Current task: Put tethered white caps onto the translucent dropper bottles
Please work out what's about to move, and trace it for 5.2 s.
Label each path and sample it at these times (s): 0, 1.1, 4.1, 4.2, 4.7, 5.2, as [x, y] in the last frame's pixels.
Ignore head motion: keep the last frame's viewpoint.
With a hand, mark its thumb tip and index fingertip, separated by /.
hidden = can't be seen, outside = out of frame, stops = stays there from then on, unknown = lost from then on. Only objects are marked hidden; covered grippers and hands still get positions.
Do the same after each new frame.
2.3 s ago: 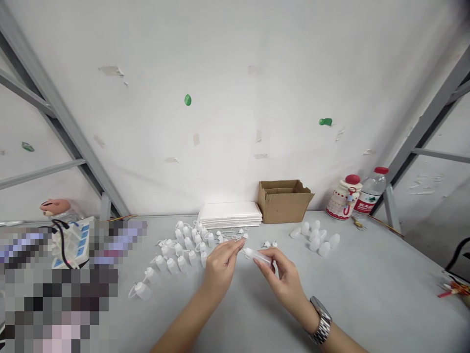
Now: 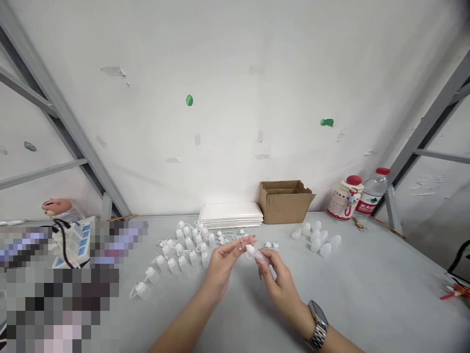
translucent dropper bottle with tethered cap: [256, 255] [175, 284] [205, 258] stops
left hand: [246, 245]/[252, 240] [186, 276]/[185, 268] [200, 319]/[206, 294] [225, 324]/[234, 301] [234, 289]/[235, 271] [246, 261]/[251, 253]
right hand: [260, 261]/[255, 257] [250, 331]/[246, 320] [281, 304]/[275, 287] [296, 282]/[291, 270] [319, 238]/[327, 237] [317, 240]/[319, 240]

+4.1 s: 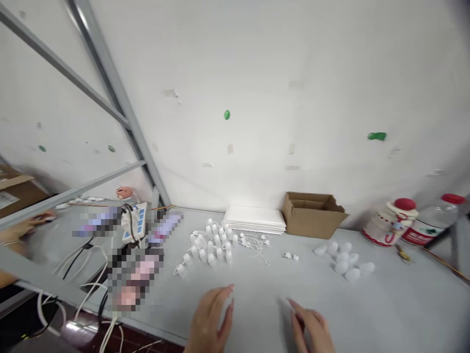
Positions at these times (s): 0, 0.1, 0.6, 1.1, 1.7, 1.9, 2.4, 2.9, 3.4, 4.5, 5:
translucent dropper bottle: [342, 267] [342, 267] [342, 267] [349, 269] [301, 296] [293, 290] [269, 283] [274, 283] [277, 284] [275, 296] [277, 284]
thin white plastic tether: [263, 259] [263, 259] [263, 259] [266, 262] [261, 257] [258, 254] [264, 257] [263, 263] [266, 273] [285, 288] [286, 265]
left hand: [223, 305]/[230, 287] [243, 315]/[252, 299] [252, 288]/[254, 272] [264, 265]/[270, 259] [263, 261]/[262, 265] [255, 256]/[255, 260] [262, 266]/[261, 267] [267, 273]/[276, 267] [266, 274]/[277, 264] [265, 274]/[280, 275] [269, 277]/[276, 264]
right hand: [295, 314]/[291, 297] [313, 299]/[309, 285] [345, 261]/[356, 262] [343, 262]/[346, 262] [296, 290]/[299, 289] [287, 290]/[287, 289] [267, 289]/[267, 283] [271, 287]/[270, 279] [279, 290]/[274, 275] [279, 292]/[278, 312] [277, 289]/[274, 278]

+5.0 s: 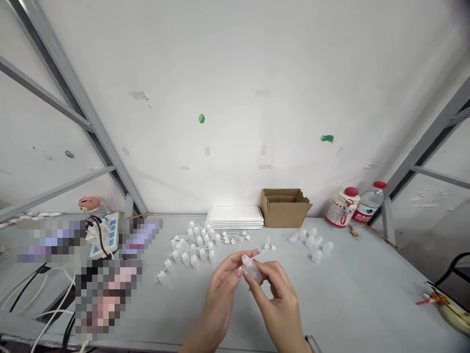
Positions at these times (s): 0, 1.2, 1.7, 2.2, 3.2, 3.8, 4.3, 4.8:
translucent dropper bottle: [253, 271] [261, 274] [240, 280] [230, 277] [249, 287] [244, 274] stops
thin white plastic tether: [259, 253] [280, 261] [245, 263] [242, 272] [273, 306] hidden hidden hidden
white dropper cap: [273, 247] [273, 247] [273, 247] [273, 247] [262, 280] [258, 268] stops
left hand: [244, 266]/[251, 254] [249, 267]/[268, 254] [247, 278]/[250, 272] [234, 270]/[238, 265] [248, 273]/[254, 299] [250, 280]/[253, 264] [249, 283]/[251, 262] [241, 283]/[253, 265]
right hand: [252, 275]/[249, 266] [255, 287]/[253, 284] [240, 295]/[235, 278] [273, 248]/[272, 246] [262, 279]/[259, 273] [259, 265]/[261, 272] [262, 263]/[261, 275] [257, 266]/[263, 283]

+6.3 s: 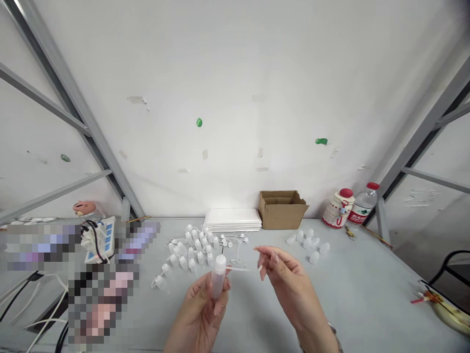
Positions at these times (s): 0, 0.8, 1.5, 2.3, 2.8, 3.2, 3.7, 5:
translucent dropper bottle: [218, 278] [231, 291] [234, 300] [243, 290] [178, 287] [180, 279] hidden [187, 273]
thin white plastic tether: [236, 269] [258, 271] [258, 279] [253, 270] hidden hidden hidden hidden
white dropper cap: [221, 262] [240, 279] [248, 290] [249, 281] [179, 281] [181, 273] hidden [180, 275]
thin white plastic tether: [238, 250] [238, 250] [238, 250] [238, 250] [238, 250] [238, 250] [237, 250] [225, 273]
left hand: [213, 277]/[225, 275] [229, 294]/[237, 288] [242, 310]/[241, 288] [252, 300]/[251, 284] [186, 285]/[181, 284] [188, 276]/[181, 274] unknown
right hand: [271, 253]/[257, 249] [266, 261]/[265, 271] [265, 271]/[263, 283] [251, 273]/[249, 280] [234, 281]/[238, 255] [241, 282]/[241, 264] [245, 259]/[238, 260] [240, 291]/[231, 289]

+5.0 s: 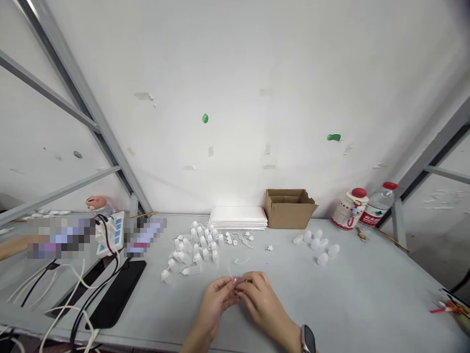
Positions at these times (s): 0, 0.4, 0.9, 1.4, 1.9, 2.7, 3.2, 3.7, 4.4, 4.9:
translucent dropper bottle: [322, 259] [322, 259] [309, 254] [249, 275] [253, 281] [252, 274] [252, 282] [249, 293] [249, 294] [253, 302]
thin white plastic tether: [231, 272] [225, 270] [242, 263] [231, 276] [222, 282] [242, 287] [246, 313] [266, 300] [266, 301] [272, 308]
left hand: [237, 278]/[240, 280] [231, 276]/[233, 280] [229, 264]/[232, 265] [236, 264]/[248, 261] [209, 263]/[249, 270] [244, 271]/[247, 258] [244, 275]/[251, 261] [242, 278]/[257, 271] [240, 275]/[258, 275] [241, 278]/[259, 288]
right hand: [246, 289]/[237, 287] [318, 256]/[340, 254] [302, 253]/[301, 256] [245, 280]/[240, 280] [247, 285]/[243, 278] [251, 279]/[246, 263] [247, 289]/[245, 288] [252, 286]/[250, 312] [255, 288]/[248, 314] [256, 301]/[247, 312]

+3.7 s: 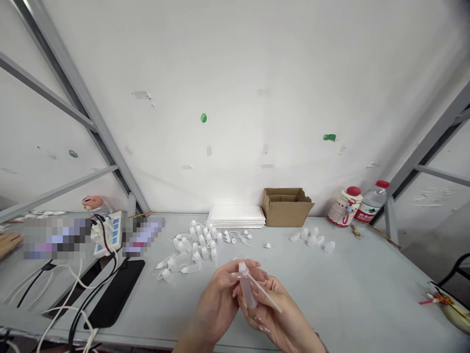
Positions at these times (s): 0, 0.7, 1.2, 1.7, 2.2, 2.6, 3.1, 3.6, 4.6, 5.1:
translucent dropper bottle: [248, 287] [248, 288] [251, 296] [247, 292] [247, 280] [248, 279] [248, 287] [213, 265] [235, 273] [237, 283]
thin white plastic tether: [264, 292] [264, 293] [270, 299] [253, 315] [238, 291] [248, 291] [262, 291] [229, 268] hidden hidden
white dropper cap: [268, 245] [268, 245] [268, 245] [268, 245] [268, 245] [268, 245] [268, 245] [268, 245] [253, 263] [260, 278]
left hand: [241, 274]/[255, 266] [239, 271]/[256, 270] [240, 274]/[257, 283] [237, 267]/[255, 262] [241, 272]/[251, 265] [238, 276]/[251, 264] [236, 271]/[251, 264] [215, 260]/[217, 251] [244, 275]/[237, 256] [250, 289]/[232, 260]
right hand: [250, 281]/[249, 306] [254, 283]/[247, 308] [255, 295]/[246, 306] [250, 290]/[242, 304] [244, 284]/[247, 284] [243, 287]/[246, 291] [251, 279]/[241, 304] [268, 245]/[264, 243] [251, 267]/[249, 260] [260, 280]/[256, 272]

